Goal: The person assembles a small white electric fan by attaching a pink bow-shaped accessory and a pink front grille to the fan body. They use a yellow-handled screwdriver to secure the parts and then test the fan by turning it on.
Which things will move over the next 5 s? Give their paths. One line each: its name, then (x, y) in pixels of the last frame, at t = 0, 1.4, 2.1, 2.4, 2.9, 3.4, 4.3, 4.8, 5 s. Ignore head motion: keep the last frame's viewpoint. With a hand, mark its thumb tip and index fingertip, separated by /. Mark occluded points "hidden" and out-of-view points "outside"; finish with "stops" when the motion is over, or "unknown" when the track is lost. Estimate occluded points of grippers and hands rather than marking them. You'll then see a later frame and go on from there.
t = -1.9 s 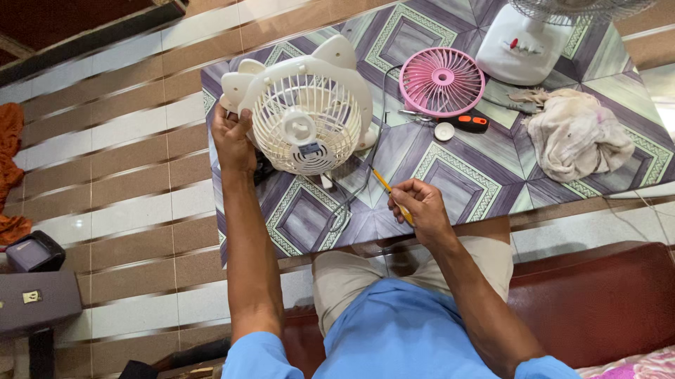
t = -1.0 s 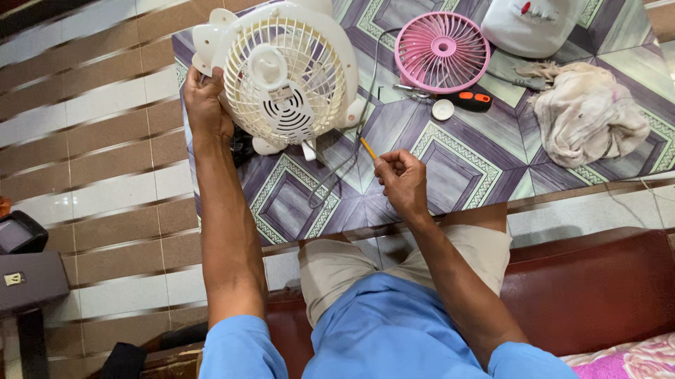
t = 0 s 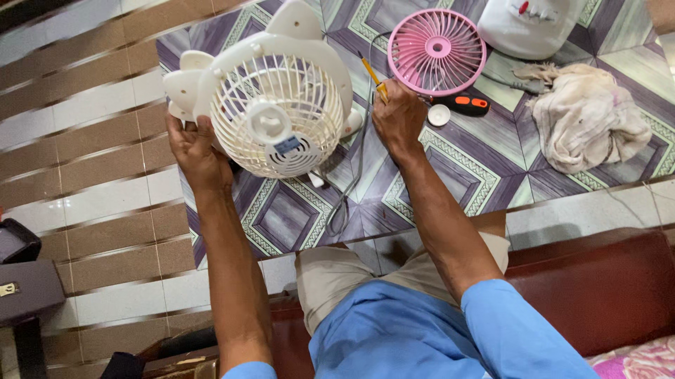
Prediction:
white cat-shaped fan body: (269, 101) (278, 105) (277, 110) (279, 110) (275, 110) (272, 111) (262, 115) stops
yellow-handled screwdriver: (377, 81) (385, 72) (365, 95) (373, 80) (368, 131) (367, 124) (361, 125) (361, 121) (357, 117)
left hand: (205, 116)/(183, 95) (323, 69)/(274, 14) (318, 76)/(275, 19) (317, 77)/(276, 18) (315, 75)/(273, 19) (312, 75)/(271, 20) (311, 78)/(265, 20) stops
right hand: (378, 90)/(383, 93) (362, 92)/(359, 91) (349, 97)/(353, 96) (352, 94)/(360, 93) (363, 143)/(366, 122) (362, 136)/(366, 118) (358, 127)/(358, 140) (357, 138)/(372, 132) (360, 129)/(359, 142)

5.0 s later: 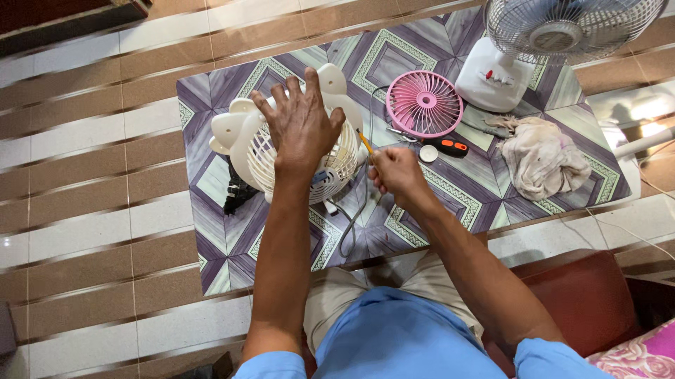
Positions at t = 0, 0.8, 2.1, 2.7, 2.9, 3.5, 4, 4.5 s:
yellow-handled screwdriver: (368, 147) (378, 150) (381, 152) (374, 147) (382, 148) (376, 146) stops
right hand: (370, 156)/(368, 168) (377, 157)/(388, 159) (376, 161)/(391, 156) (380, 153)/(381, 167) (381, 155)/(394, 154) (376, 154)/(388, 152) (373, 158)/(381, 155) (381, 157)/(391, 158)

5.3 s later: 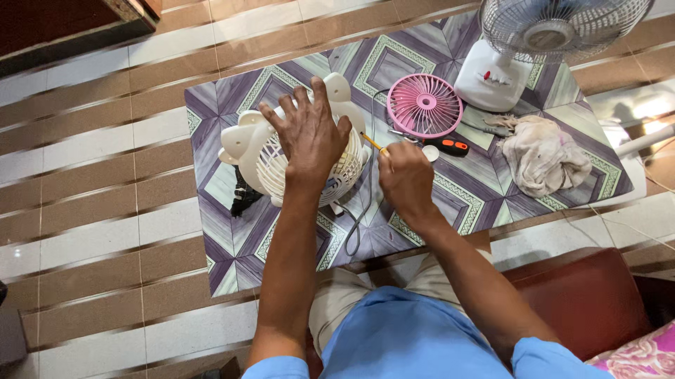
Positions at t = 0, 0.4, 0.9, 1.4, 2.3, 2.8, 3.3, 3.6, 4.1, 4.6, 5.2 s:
left hand: (343, 122)/(311, 79) (345, 124)/(311, 80) (344, 124)/(313, 82) (345, 124)/(313, 81) (345, 127)/(315, 84) (347, 128)/(318, 85) (349, 131)/(320, 89) stops
right hand: (383, 151)/(391, 158) (378, 160)/(387, 159) (379, 160)/(388, 162) (378, 160)/(384, 164) (378, 155)/(384, 163) (379, 159)/(387, 165) (376, 163)/(385, 165) (369, 162)/(378, 160) (371, 163)/(381, 158) (377, 162)/(382, 163) (378, 159)/(384, 156)

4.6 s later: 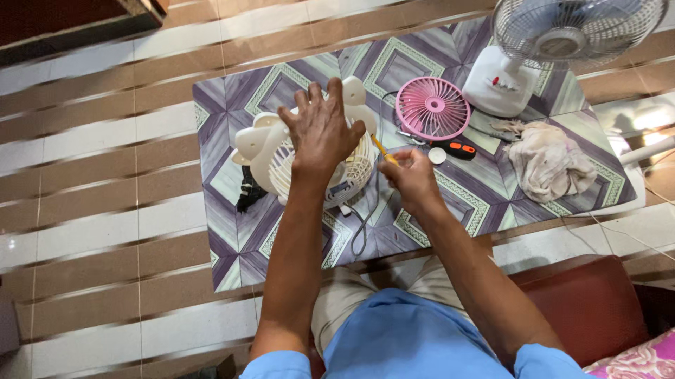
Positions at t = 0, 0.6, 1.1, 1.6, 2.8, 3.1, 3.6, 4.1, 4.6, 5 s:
yellow-handled screwdriver: (385, 154) (384, 153) (382, 149) (380, 149) (382, 150) (386, 158) (431, 174) (399, 147) (395, 144) (394, 160)
left hand: (359, 129)/(334, 84) (360, 130)/(334, 87) (359, 130)/(334, 86) (359, 132)/(334, 89) (360, 132)/(335, 84) (359, 133)/(333, 85) (358, 120)/(331, 85) (363, 130)/(339, 104) (335, 114)/(326, 96) (321, 95)/(314, 80)
right hand: (385, 162)/(389, 163) (387, 158)/(393, 156) (388, 158)/(390, 162) (386, 159)/(390, 160) (386, 156)/(390, 157) (385, 154)/(387, 153) (415, 186)/(426, 188) (400, 153)/(404, 141) (406, 153)/(410, 149) (403, 158)/(406, 160)

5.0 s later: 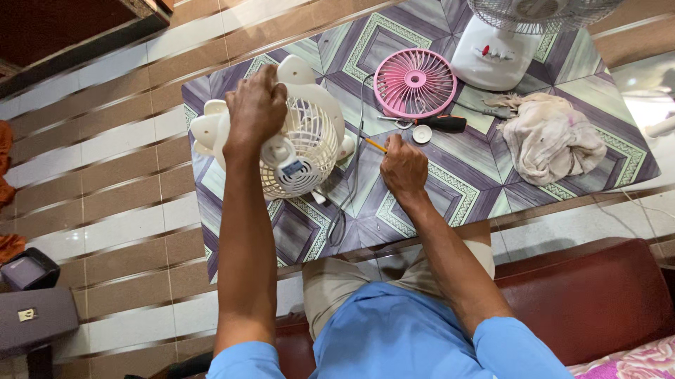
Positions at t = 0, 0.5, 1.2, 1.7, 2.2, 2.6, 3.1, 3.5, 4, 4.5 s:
white cat-shaped fan body: (278, 135) (279, 124) (275, 127) (274, 132) (273, 121) (275, 124) (274, 124) (273, 128) (285, 134) (280, 135)
yellow-handled screwdriver: (378, 145) (377, 143) (372, 144) (358, 126) (356, 127) (357, 131) (360, 129) (367, 128) (378, 130) (391, 135)
left hand: (282, 86)/(275, 70) (276, 75)/(268, 63) (262, 83)/(244, 84) (242, 91)/(223, 86) (218, 133)/(227, 123) (217, 135)/(229, 127) (217, 139)/(229, 132) (218, 147)/(229, 138) (229, 156)/(230, 138) (230, 157)/(234, 141)
right hand: (388, 143)/(391, 145) (389, 145)/(389, 143) (386, 148)/(384, 143) (343, 134)/(342, 139) (341, 135)/(339, 139) (341, 136)/(343, 143) (343, 135)/(341, 140) (347, 133)/(346, 137) (358, 126)/(361, 129) (379, 134)/(383, 138)

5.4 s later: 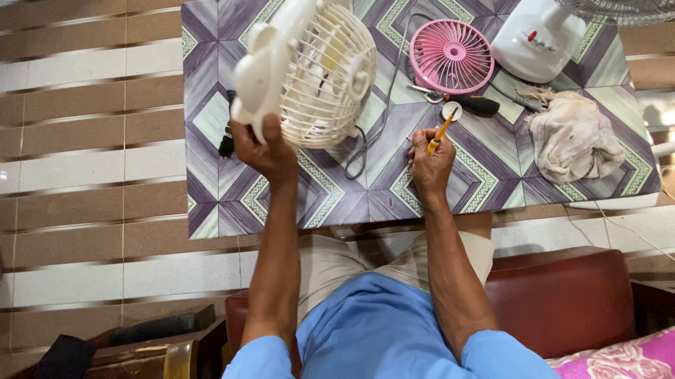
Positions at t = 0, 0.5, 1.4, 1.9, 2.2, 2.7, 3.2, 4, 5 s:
white cat-shaped fan body: (308, 72) (349, 99) stops
yellow-handled screwdriver: (442, 132) (441, 131) (466, 98) (471, 106) (477, 117) (467, 89) (388, 76) (359, 95) (370, 95)
round pink fan grille: (451, 56) (451, 56) (462, 61) (469, 63) (475, 67) (469, 71) stops
pink plastic bow: hidden hidden (424, 80) (413, 66) (429, 113) (398, 129) (298, 125) (308, 126) (314, 122)
left hand: (268, 117)/(254, 100) (336, 162)/(306, 143) (432, 106)/(426, 88) (421, 83)/(412, 68) (431, 121)/(423, 125) (419, 172)/(395, 142) (315, 153)/(279, 120) (311, 155)/(300, 123) (316, 154)/(304, 112)
right hand: (417, 131)/(416, 140) (418, 129)/(418, 135) (454, 101)/(471, 80) (459, 102)/(479, 88) (463, 102)/(464, 93) (410, 106)/(415, 80) (338, 87)/(328, 88) (326, 102)/(323, 88) (335, 106)/(326, 94)

